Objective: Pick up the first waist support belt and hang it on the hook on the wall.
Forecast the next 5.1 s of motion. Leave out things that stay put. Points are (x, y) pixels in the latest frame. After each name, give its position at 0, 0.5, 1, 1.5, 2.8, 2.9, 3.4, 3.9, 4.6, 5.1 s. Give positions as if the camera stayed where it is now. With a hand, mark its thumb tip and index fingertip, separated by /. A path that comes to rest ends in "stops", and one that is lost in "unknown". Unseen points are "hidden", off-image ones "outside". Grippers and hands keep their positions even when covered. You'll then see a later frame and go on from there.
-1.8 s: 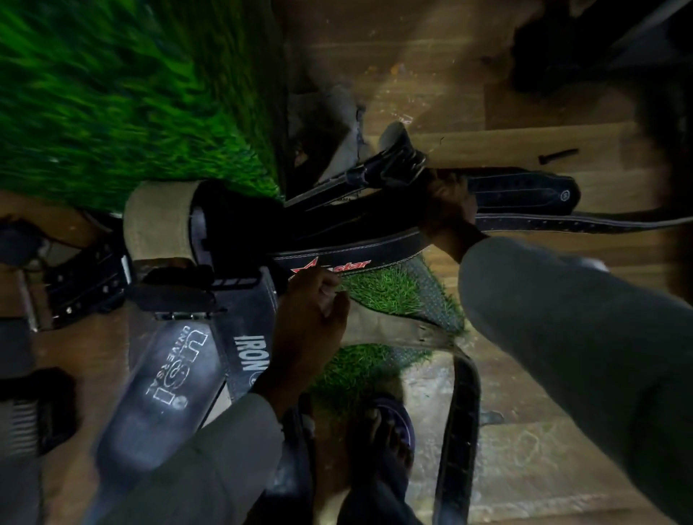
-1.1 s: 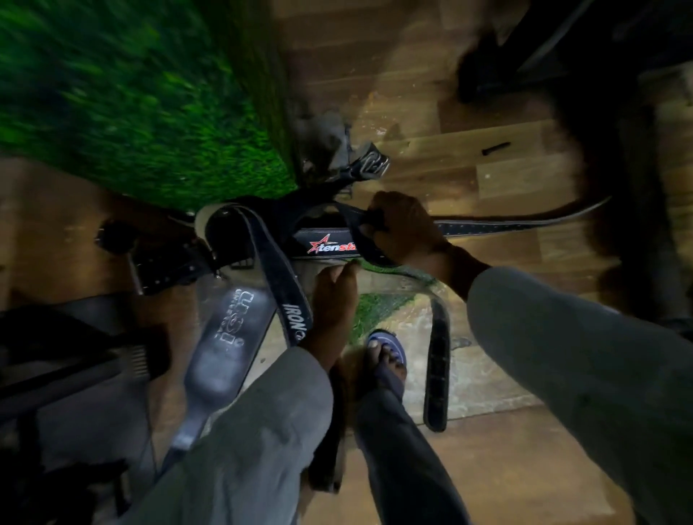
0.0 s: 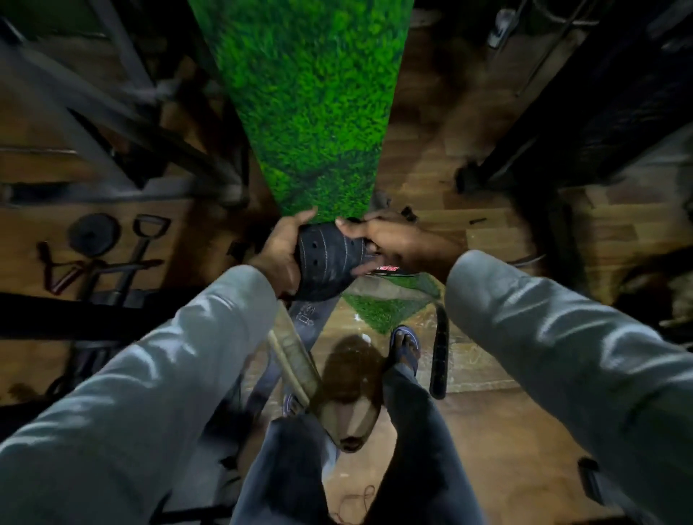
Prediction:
wide black USI belt: (328, 263) (328, 308) (403, 180) (397, 175) (386, 275) (390, 307) (385, 343) (373, 357) (432, 194) hidden
left hand: (323, 215)/(343, 234) (364, 189)/(377, 200) outside/(395, 50) (412, 135)/(419, 121) (354, 174)/(343, 128) (347, 205)/(352, 141) (453, 36)/(383, 5) (402, 101)/(384, 52) unknown
right hand: (334, 224)/(340, 237) (373, 150)/(351, 168) (411, 157)/(390, 137) outside/(411, 25) (532, 56)/(443, 165) (455, 113)/(422, 147) (431, 224)/(424, 178) unknown

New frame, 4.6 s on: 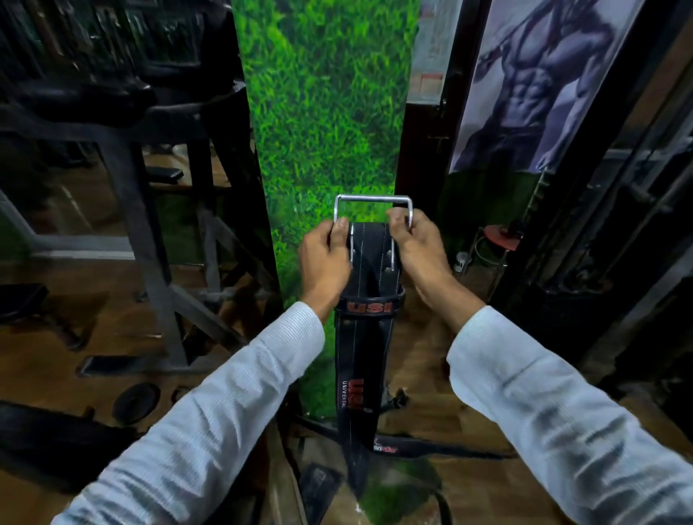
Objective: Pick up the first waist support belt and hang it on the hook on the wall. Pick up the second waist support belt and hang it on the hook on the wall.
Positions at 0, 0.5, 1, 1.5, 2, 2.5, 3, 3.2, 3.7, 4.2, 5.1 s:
wide black USI belt: (363, 379) (403, 246) (452, 156) (447, 187) (418, 218) stops
worn black Tenstar belt with tan lining: (395, 474) (395, 474) (395, 474) (395, 474) (395, 474) (395, 474) (395, 474) (395, 474) (380, 467) (367, 460) (335, 462)
left hand: (338, 219)/(344, 244) (386, 22)/(393, 48) outside outside/(438, 8) (384, 222)/(387, 230) (340, 471)/(339, 492) outside (367, 521)/outside outside (387, 524)/outside (329, 467)/(360, 486)
right hand: (391, 211)/(385, 218) (449, 32)/(463, 19) outside outside (437, 216)/(437, 224) (361, 454)/(364, 459) (367, 524)/outside outside outside outside (352, 505)/(343, 497)

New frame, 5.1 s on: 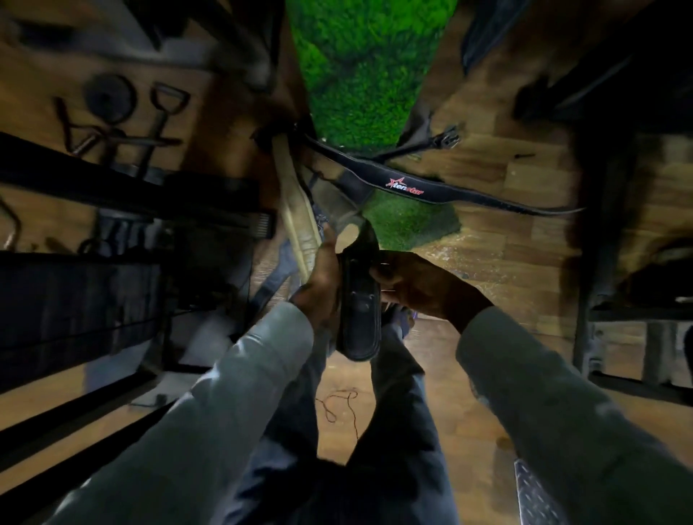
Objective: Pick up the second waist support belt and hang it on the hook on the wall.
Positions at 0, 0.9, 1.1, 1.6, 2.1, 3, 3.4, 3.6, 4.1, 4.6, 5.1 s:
worn black Tenstar belt with tan lining: (349, 222) (286, 128) (293, 85) (307, 115) outside (334, 15) (319, 108) (343, 164) (325, 195) (341, 210) (327, 239)
left hand: (339, 226)/(381, 254) (188, 159)/(204, 161) unknown
right hand: (366, 275)/(356, 262) outside/(203, 0) outside (236, 266)/(246, 191) unknown

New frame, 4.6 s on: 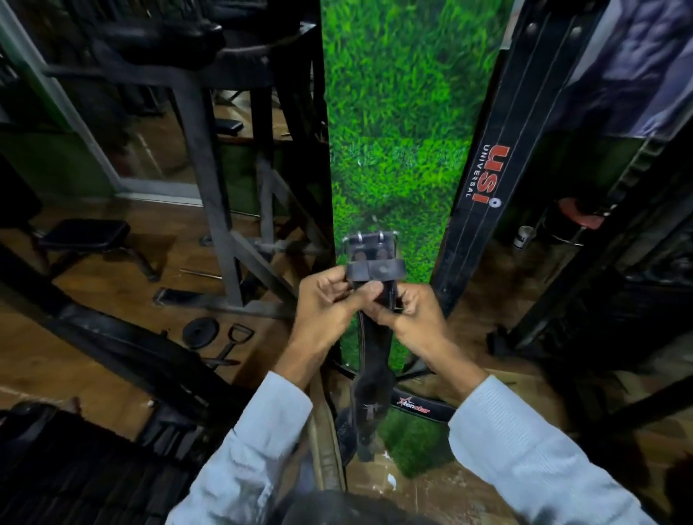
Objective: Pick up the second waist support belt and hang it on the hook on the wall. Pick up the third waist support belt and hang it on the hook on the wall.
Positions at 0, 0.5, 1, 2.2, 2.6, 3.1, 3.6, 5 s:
worn black Tenstar belt with tan lining: (371, 398) (366, 414) (350, 409) (428, 293) (458, 178) (470, 145) (403, 346) (403, 346)
left hand: (378, 287)/(375, 270) (386, 306)/(385, 292) (385, 308)/(385, 296) (476, 10)/outside outside outside outside (412, 446)/(410, 444)
right hand: (363, 305)/(364, 303) (413, 244)/(397, 260) (417, 204)/(368, 258) (519, 19)/outside outside outside outside (428, 444)/(428, 442)

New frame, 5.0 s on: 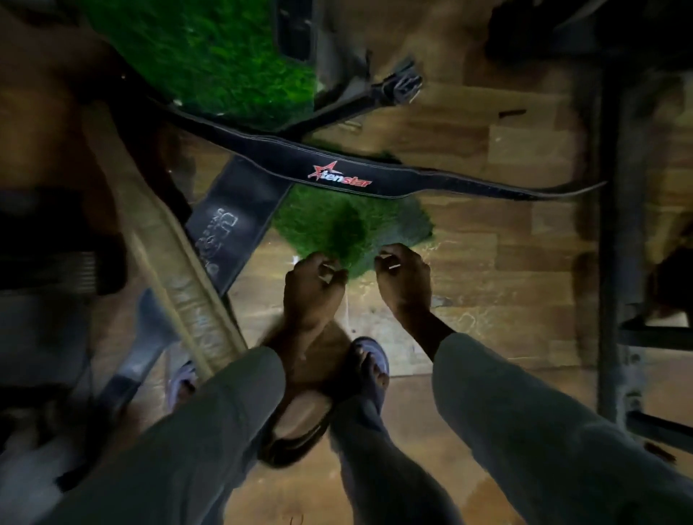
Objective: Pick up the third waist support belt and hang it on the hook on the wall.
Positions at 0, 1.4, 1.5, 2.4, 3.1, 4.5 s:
black Tenstar belt with white stitching: (340, 176) (304, 230) (274, 252) hidden hidden hidden
left hand: (343, 273)/(340, 267) (384, 284)/(389, 291) (381, 302)/(380, 308) unknown
right hand: (377, 260)/(377, 254) (429, 270)/(433, 268) (405, 294)/(410, 286) unknown

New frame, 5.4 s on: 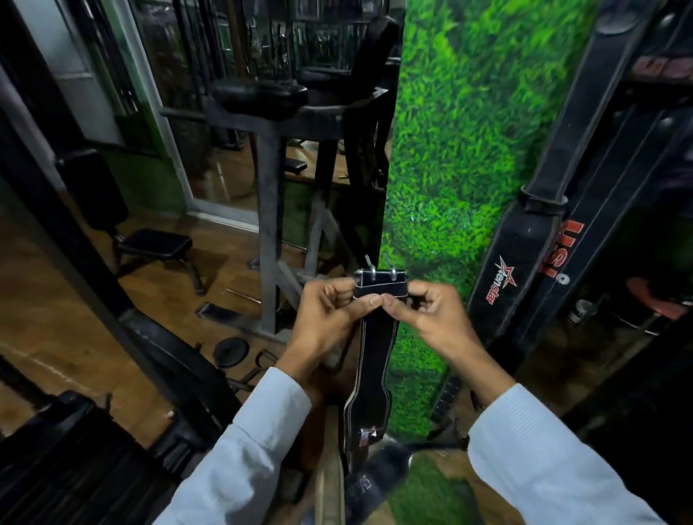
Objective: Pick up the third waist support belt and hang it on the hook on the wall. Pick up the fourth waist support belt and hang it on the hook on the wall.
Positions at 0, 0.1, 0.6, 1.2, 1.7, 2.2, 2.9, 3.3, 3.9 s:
black Tenstar belt with white stitching: (366, 422) (363, 425) (364, 429) (371, 425) (454, 337) (529, 205) (517, 207) (485, 241) (485, 241)
left hand: (375, 308)/(368, 320) (378, 312)/(374, 324) (392, 308)/(376, 321) (418, 288)/(403, 299) (502, 77)/(494, 96) outside outside (470, 194)/(483, 188) (392, 467)/(393, 468)
right hand: (380, 302)/(394, 313) (401, 294)/(407, 303) (451, 242)/(419, 254) (430, 248)/(428, 256) (522, 69)/(526, 64) outside outside (530, 184)/(534, 171) (424, 458)/(423, 455)

